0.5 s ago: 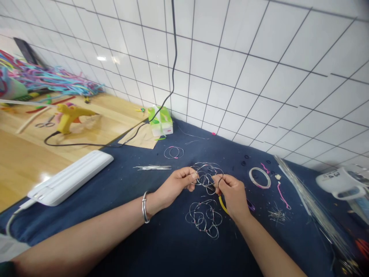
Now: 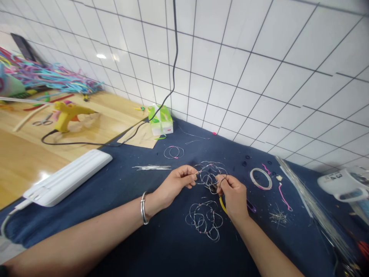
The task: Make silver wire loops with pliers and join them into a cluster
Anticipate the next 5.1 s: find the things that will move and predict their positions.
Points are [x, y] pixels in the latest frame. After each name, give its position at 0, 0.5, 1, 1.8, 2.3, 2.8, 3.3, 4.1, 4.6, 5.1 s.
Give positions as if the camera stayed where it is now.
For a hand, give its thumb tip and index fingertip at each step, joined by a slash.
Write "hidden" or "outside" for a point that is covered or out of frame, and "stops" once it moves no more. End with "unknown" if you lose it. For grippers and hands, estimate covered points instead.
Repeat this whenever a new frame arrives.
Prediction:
silver wire loop cluster: [209, 175] [209, 176] [207, 179] [204, 181] [205, 183] [207, 180] stops
left hand: [197, 176]/[198, 175] [197, 176]/[197, 175] [197, 176]/[197, 177] [197, 184]/[202, 182] [197, 185]/[205, 182] [199, 181]/[206, 180] [200, 180]/[201, 180] [195, 180]/[202, 183] [201, 182]/[206, 181] [203, 184]/[204, 183]
right hand: [220, 178]/[217, 183] [220, 177]/[216, 181] [217, 179]/[214, 185] stops

